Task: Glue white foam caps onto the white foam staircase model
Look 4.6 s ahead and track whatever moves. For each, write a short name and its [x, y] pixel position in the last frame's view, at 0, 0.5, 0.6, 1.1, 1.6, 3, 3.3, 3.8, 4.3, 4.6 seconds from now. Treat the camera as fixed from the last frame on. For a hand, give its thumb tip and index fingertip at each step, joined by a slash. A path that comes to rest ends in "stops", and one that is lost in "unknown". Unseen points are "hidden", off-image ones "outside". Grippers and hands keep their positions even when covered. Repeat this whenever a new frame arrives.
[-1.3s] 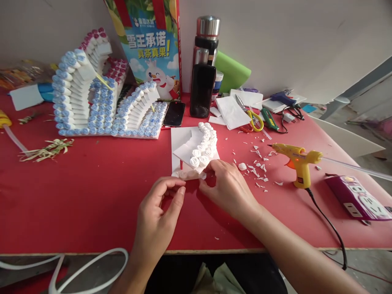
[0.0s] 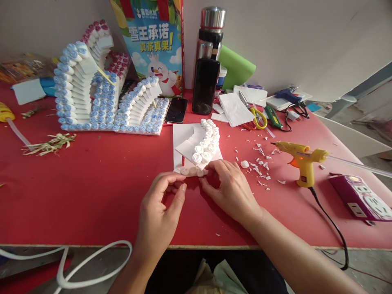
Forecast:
left hand: [183, 187]/[185, 181] [189, 175]/[195, 168] [191, 174]/[196, 168] [193, 173]/[201, 172] [193, 173]/[200, 173] [192, 174]/[200, 173] [190, 176]/[198, 169] [197, 182]/[200, 167] [204, 175]/[204, 169] [205, 174]/[206, 171]
right hand: [207, 178]/[208, 175] [205, 179]/[207, 175] [205, 179]/[207, 176] [205, 178]/[206, 176] [206, 177]/[207, 176] [208, 177]/[205, 175] [222, 172]/[218, 166] [229, 169]/[224, 167] [222, 171]/[218, 173] [221, 172]/[217, 175]

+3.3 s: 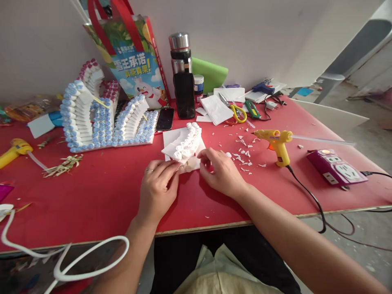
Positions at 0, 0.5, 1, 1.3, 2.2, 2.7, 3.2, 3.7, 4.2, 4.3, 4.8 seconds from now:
left hand: [178, 172]/[184, 166] [184, 177]/[184, 164] [191, 171]/[190, 165] [191, 170]/[191, 167] [190, 170]/[190, 166] [190, 171]/[188, 165] [189, 172]/[186, 164] [189, 171]/[189, 165] [186, 172]/[189, 166] [182, 172]/[187, 165] [177, 173]/[182, 166]
right hand: [205, 165]/[200, 161] [212, 162]/[208, 162] [206, 165]/[205, 168] [206, 166]/[204, 169] [206, 164]/[203, 168] [205, 164]/[203, 168] [206, 165]/[203, 169] [206, 165]/[203, 169] [206, 165]/[203, 168] [206, 165]/[203, 169] [196, 174]/[196, 170]

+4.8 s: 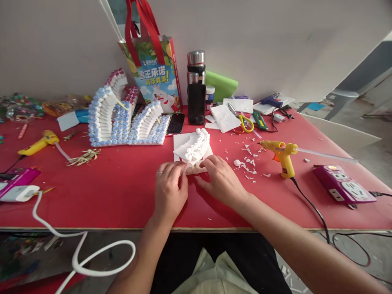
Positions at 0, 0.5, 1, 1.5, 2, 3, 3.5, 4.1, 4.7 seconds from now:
left hand: [184, 173]/[189, 167] [184, 175]/[191, 170] [185, 176]/[192, 171] [184, 175]/[193, 171] [185, 175]/[192, 170] [162, 175]/[172, 164] [169, 174]/[177, 166] [185, 175]/[192, 167] [185, 172]/[193, 168]

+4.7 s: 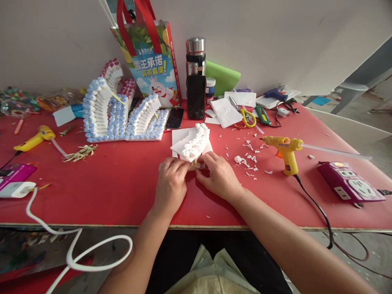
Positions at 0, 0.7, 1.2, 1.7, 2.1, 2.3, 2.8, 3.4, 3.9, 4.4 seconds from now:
left hand: [183, 169]/[192, 164] [183, 168]/[193, 166] [185, 167]/[194, 166] [169, 169]/[180, 161] [164, 170]/[176, 161] [166, 169]/[177, 162] [167, 168]/[175, 161] [180, 169]/[187, 165] [181, 169]/[187, 166] [188, 174]/[194, 165]
right hand: [202, 171]/[200, 168] [202, 171]/[201, 168] [202, 171]/[199, 166] [202, 169]/[199, 165] [202, 169]/[199, 167] [202, 169]/[198, 168] [202, 166]/[202, 161] [202, 165]/[201, 159] [203, 166]/[202, 160] [219, 155]/[216, 158]

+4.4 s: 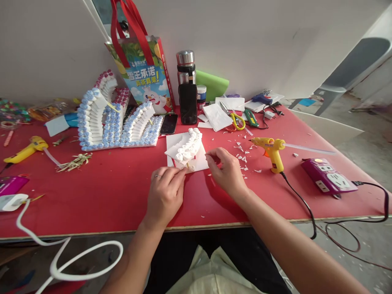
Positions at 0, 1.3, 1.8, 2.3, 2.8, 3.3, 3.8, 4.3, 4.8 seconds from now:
yellow hot glue gun: [272, 147] [272, 147] [272, 144] [278, 145] [268, 140] [273, 143] [268, 131] [261, 135] [262, 135]
white foam cap: [229, 160] [229, 160] [229, 160] [231, 157] [233, 154] [235, 150] [232, 148] stops
white foam staircase model: [186, 149] [197, 148] [193, 148] [187, 149] stops
left hand: [183, 177]/[188, 168] [223, 168]/[230, 163] [213, 170]/[214, 172] [231, 172]/[240, 162] [227, 164]/[237, 165] [236, 150]/[239, 145] [233, 148]/[235, 145] [238, 153]/[238, 147] [237, 151]/[238, 147]
right hand: [210, 158]/[208, 161] [274, 161]/[279, 159] [264, 152]/[273, 158] [265, 151]/[265, 156] [259, 144]/[256, 148] [265, 147]/[259, 152] [260, 132]/[254, 142] [255, 136]/[249, 144] [255, 136]/[249, 145]

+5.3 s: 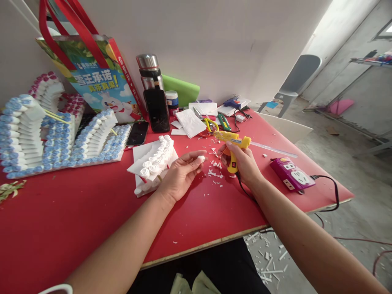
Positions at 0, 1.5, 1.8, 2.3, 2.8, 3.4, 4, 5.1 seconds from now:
yellow hot glue gun: [233, 142] [232, 160] [232, 160] [233, 159] [233, 159] [233, 160] [232, 161] [239, 150]
white foam cap: [202, 158] [198, 153] [197, 153] [199, 155] [197, 153] [197, 153] [197, 151] [204, 160]
left hand: [202, 160]/[203, 153] [195, 156]/[197, 150] [195, 156]/[196, 151] [196, 157]/[197, 152] [195, 156]/[195, 150] [195, 156]/[194, 150] [194, 155]/[193, 150] [205, 164]/[204, 155]
right hand: [227, 142]/[224, 151] [224, 164]/[227, 180] [224, 163]/[228, 180] [224, 163]/[229, 180] [224, 163]/[230, 180] [223, 164]/[231, 182] [224, 165]/[230, 182] [232, 153]/[246, 165]

